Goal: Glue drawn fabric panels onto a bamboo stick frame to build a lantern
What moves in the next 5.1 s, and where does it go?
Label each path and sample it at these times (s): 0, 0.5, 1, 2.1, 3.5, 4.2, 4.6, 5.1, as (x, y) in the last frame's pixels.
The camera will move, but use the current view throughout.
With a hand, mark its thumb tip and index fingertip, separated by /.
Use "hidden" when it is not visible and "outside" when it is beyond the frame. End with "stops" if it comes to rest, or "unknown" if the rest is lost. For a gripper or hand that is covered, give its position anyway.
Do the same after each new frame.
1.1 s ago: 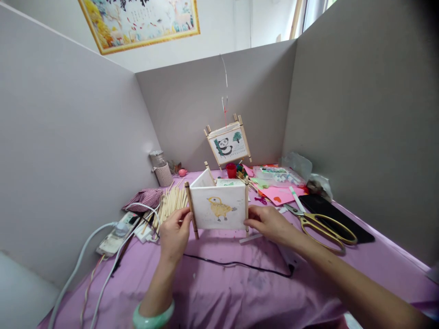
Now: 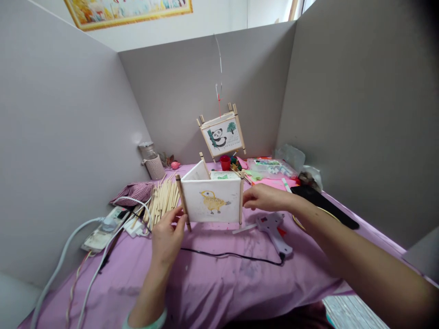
bamboo lantern frame with bird and plant panels: (210, 195) (206, 190) (206, 190) (212, 176) (203, 181) stops
left hand: (185, 215)/(185, 209) (194, 223)/(192, 221) (250, 181)/(239, 159) (209, 186)/(211, 183) (197, 223)/(196, 225) (189, 225)/(189, 228) (190, 229)/(189, 229) (189, 230)/(189, 226)
right hand: (248, 205)/(244, 209) (226, 181)/(220, 178) (218, 180)/(205, 175) (234, 178)/(234, 179) (233, 187)/(232, 187) (230, 187)/(231, 187) (241, 184)/(242, 182) (236, 188)/(237, 184)

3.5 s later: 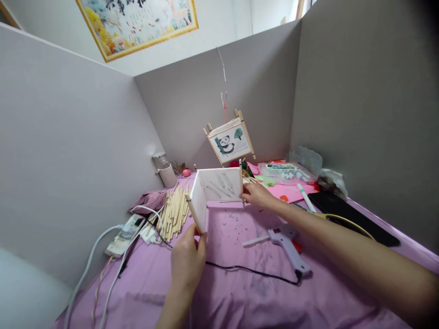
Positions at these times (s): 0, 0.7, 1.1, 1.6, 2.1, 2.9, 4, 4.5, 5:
fabric panel with green leaf drawing: (227, 184) (227, 184) (227, 184) (227, 184) (244, 182) (261, 160) hidden hidden hidden
left hand: (205, 234)/(204, 235) (198, 235)/(198, 238) (199, 238)/(199, 239) (198, 240)/(198, 235) (197, 241)/(198, 235) (195, 242)/(187, 231) (216, 240)/(221, 234) unknown
right hand: (243, 195)/(241, 195) (240, 195)/(241, 195) (251, 191)/(252, 189) (246, 195)/(248, 191) (245, 197)/(244, 192) (294, 165)/(293, 171) (290, 224)/(280, 231) (326, 221)/(314, 225) (294, 263)/(281, 245)

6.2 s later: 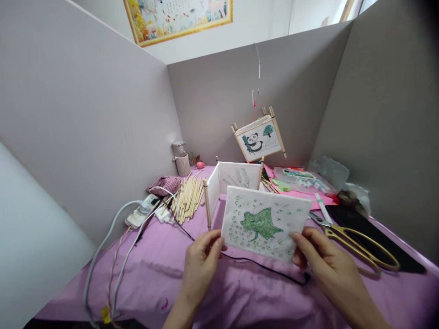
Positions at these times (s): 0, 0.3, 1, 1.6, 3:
bamboo lantern frame with bird and plant panels: (225, 179) (225, 179) (227, 177) (226, 178) (237, 180)
fabric panel with green leaf drawing: (264, 224) (251, 211) (238, 207) (238, 210) (248, 231)
left hand: (222, 238)/(225, 234) (201, 221)/(201, 214) (207, 217)/(207, 210) (207, 218)/(211, 212) (214, 222)/(229, 210)
right hand: (292, 236)/(295, 250) (278, 221)/(279, 230) (266, 216)/(267, 224) (264, 217)/(266, 226) (282, 249)/(277, 256)

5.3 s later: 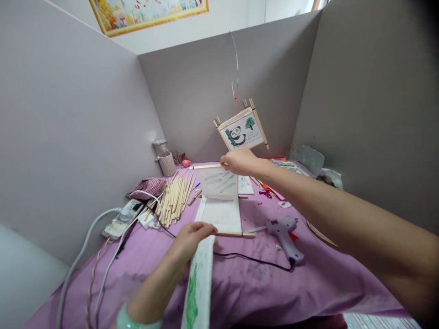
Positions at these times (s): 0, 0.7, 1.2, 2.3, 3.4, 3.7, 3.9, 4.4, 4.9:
fabric panel with green leaf drawing: (198, 285) (182, 207) (181, 205) (182, 205) (184, 206) (182, 206) (181, 206) (176, 207) (174, 206)
bamboo stick: hidden hidden hidden (244, 173) (221, 184) (219, 181) (245, 164) (273, 174) (296, 183)
left hand: (215, 224)/(215, 232) (197, 167)/(199, 167) (196, 168)/(199, 166) (197, 166)/(199, 166) (197, 168)/(200, 166) (197, 168)/(199, 166) (196, 168)/(199, 166) stops
right hand: (226, 166)/(223, 166) (235, 166)/(234, 166) (263, 227)/(264, 228) (245, 182)/(247, 180) (220, 193)/(221, 194) (220, 186)/(221, 189) (242, 161)/(242, 166) (254, 176)/(254, 179) (237, 170)/(229, 163)

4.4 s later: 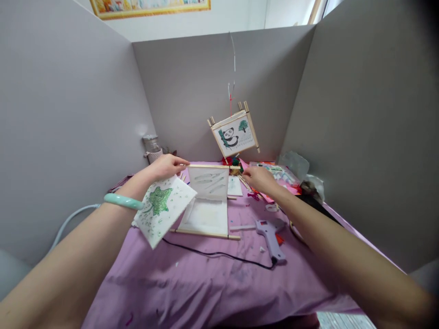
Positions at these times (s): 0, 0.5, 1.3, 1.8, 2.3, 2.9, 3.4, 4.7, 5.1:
bamboo lantern frame with bird and plant panels: (208, 199) (209, 199) (208, 185) (208, 195) stops
fabric panel with green leaf drawing: (162, 207) (160, 205) (202, 228) (214, 236) stops
bamboo stick: (253, 177) (274, 188) stops
bamboo stick: hidden hidden hidden hidden hidden hidden (154, 163) (173, 201) (172, 202)
left hand: (187, 168)/(190, 165) (185, 170)/(191, 166) (189, 206)/(193, 206) (171, 187)/(169, 186) unknown
right hand: (244, 179)/(244, 181) (228, 171)/(221, 164) (222, 171)/(213, 166) stops

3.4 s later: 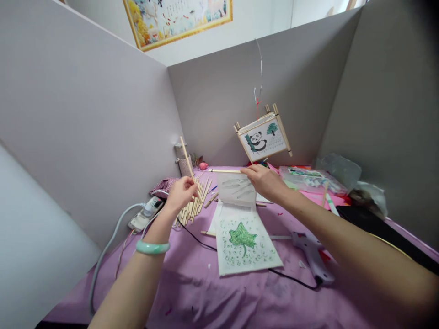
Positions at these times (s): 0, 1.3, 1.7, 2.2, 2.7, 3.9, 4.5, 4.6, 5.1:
bamboo stick: (190, 168) (205, 204) (204, 204) (203, 205) (204, 205) (208, 202) stops
left hand: (197, 188)/(197, 188) (202, 210)/(204, 210) (202, 209)/(204, 211) (200, 210)/(202, 214) (200, 213)/(202, 217) (198, 212)/(200, 217) (199, 210)/(200, 214) (200, 210)/(200, 213) (209, 232)/(209, 238)
right hand: (251, 176)/(241, 172) (251, 176)/(241, 172) (251, 176)/(241, 171) (252, 175)/(240, 171) (254, 175)/(240, 170) (254, 176)/(239, 170) (250, 176)/(239, 170) (249, 175)/(240, 170) (266, 220)/(266, 220)

